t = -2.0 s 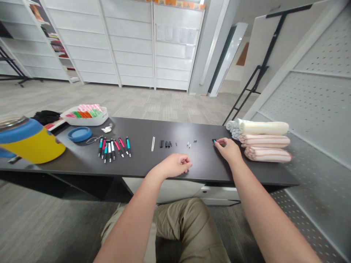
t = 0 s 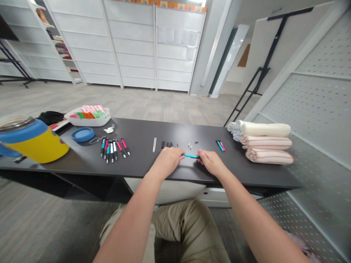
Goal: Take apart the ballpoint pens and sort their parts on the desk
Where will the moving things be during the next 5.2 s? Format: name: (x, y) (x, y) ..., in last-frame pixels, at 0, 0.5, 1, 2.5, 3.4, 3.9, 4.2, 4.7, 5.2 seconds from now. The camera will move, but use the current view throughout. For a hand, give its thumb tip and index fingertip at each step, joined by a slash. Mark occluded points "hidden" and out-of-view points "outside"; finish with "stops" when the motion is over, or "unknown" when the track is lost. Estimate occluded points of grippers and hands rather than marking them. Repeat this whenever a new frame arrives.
teal ballpoint pen: (189, 156) (189, 155) (189, 154) (183, 154) (183, 154) stops
left hand: (185, 158)/(184, 157) (184, 160)/(183, 157) (185, 157)/(184, 159) (179, 154)/(178, 157) stops
right hand: (198, 151)/(199, 163) (198, 151)/(202, 160) (199, 150)/(201, 158) (194, 156)/(193, 157) (196, 153)/(196, 154) (206, 151)/(206, 153) (208, 144)/(207, 146) (192, 139)/(190, 140) (188, 134)/(188, 134)

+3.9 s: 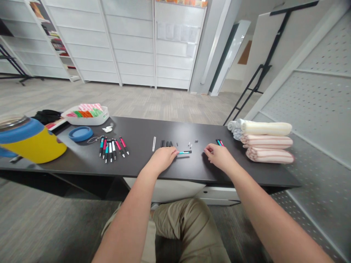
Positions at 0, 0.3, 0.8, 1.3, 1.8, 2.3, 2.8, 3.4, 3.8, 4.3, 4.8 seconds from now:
left hand: (178, 152)/(177, 155) (178, 152)/(177, 155) (179, 152)/(177, 155) (177, 152)/(177, 154) (178, 157)/(179, 154) (172, 157)/(173, 155) (173, 155)/(171, 161) (173, 152)/(170, 162) (173, 151)/(170, 162) (171, 150)/(171, 158) (169, 149)/(172, 146)
right hand: (206, 150)/(206, 152) (208, 143)/(207, 145) (191, 138)/(189, 139) (188, 132)/(187, 132) (187, 152)/(186, 159) (188, 151)/(188, 160) (188, 151)/(188, 160) (188, 150)/(188, 160) (189, 150)/(189, 159) (189, 150)/(188, 158) (191, 148)/(190, 154)

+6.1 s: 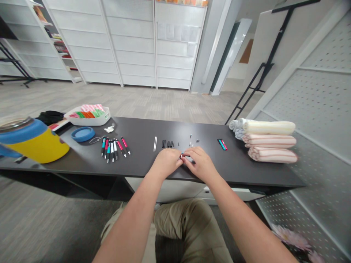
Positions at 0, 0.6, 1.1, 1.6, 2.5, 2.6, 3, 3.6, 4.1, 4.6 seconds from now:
teal ballpoint pen: (183, 156) hidden hidden (188, 155) (184, 154) (184, 154) (182, 154) (183, 153) (175, 143) (175, 151)
left hand: (180, 159)/(179, 159) (183, 159)/(182, 158) (186, 158)/(183, 157) (185, 156)/(182, 156) (169, 152)/(169, 149) (169, 152)/(169, 149) (169, 152)/(171, 152) (169, 149)/(170, 151) (182, 145)/(185, 145) (173, 152)/(173, 153)
right hand: (184, 159)/(182, 157) (184, 158)/(184, 159) (187, 155)/(186, 155) (201, 147)/(200, 148) (201, 142)/(202, 140) (202, 142)/(203, 140) (190, 156)/(189, 151) (189, 155)/(190, 155) (180, 152)/(179, 151) (178, 152)/(179, 147)

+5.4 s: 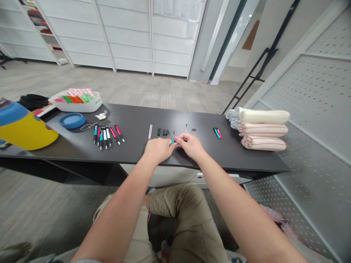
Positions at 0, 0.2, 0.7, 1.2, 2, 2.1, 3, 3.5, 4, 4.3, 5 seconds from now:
teal ballpoint pen: (172, 143) (172, 143) (169, 142) (153, 135) (159, 127) stops
left hand: (176, 144)/(168, 147) (177, 143)/(167, 148) (178, 143)/(164, 148) (159, 131)/(155, 144) (160, 125)/(164, 135) stops
right hand: (175, 138)/(176, 143) (176, 137)/(176, 142) (177, 136)/(178, 141) (178, 134)/(178, 136) (171, 135)/(168, 132) (169, 135)/(168, 133) (175, 135)/(175, 132) (173, 135)/(173, 130) (172, 132)/(177, 132) (173, 132)/(177, 132) (187, 136)/(184, 133)

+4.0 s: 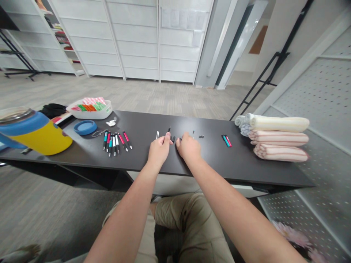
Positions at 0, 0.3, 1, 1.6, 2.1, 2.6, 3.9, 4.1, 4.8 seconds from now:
teal ballpoint pen: (168, 134) (168, 134) (168, 133) (166, 132) (166, 132) (167, 132) (168, 138) (168, 139) (176, 141)
left hand: (169, 133)/(172, 145) (169, 133)/(172, 145) (168, 133)/(171, 144) (167, 132)/(170, 143) (166, 131)/(170, 139) (167, 132)/(170, 140) (172, 135)/(172, 142) (172, 135)/(172, 142) (179, 143)/(178, 141)
right hand: (179, 139)/(184, 138) (180, 139)/(184, 139) (195, 144)/(192, 140) (180, 133)/(180, 130) (180, 135)/(178, 135) (176, 138)/(177, 140) (180, 139)/(176, 140) (180, 139)/(176, 140) (179, 133)/(180, 142)

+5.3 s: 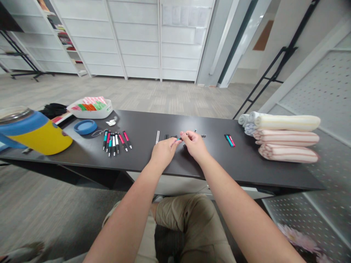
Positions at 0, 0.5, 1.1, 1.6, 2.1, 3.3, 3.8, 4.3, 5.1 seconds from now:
teal ballpoint pen: (178, 138) (177, 137) (175, 140) (176, 138) (175, 140) (174, 138) (169, 138) (156, 132) (157, 134)
black pen grip section: hidden hidden hidden hidden hidden hidden (191, 130) (183, 133) (172, 137)
left hand: (179, 141)/(178, 147) (177, 140)/(178, 147) (178, 141)/(176, 141) (178, 140)/(177, 141) (179, 141)/(177, 140) (176, 139)/(178, 140) (172, 137)/(173, 140) (156, 130)/(159, 132) (157, 133)/(160, 136)
right hand: (181, 132)/(183, 141) (181, 133)/(179, 137) (181, 133)/(181, 136) (182, 132)/(181, 135) (182, 132)/(181, 135) (181, 133)/(179, 134) (194, 126)/(191, 128) (184, 132)/(186, 128) (175, 138)/(175, 137)

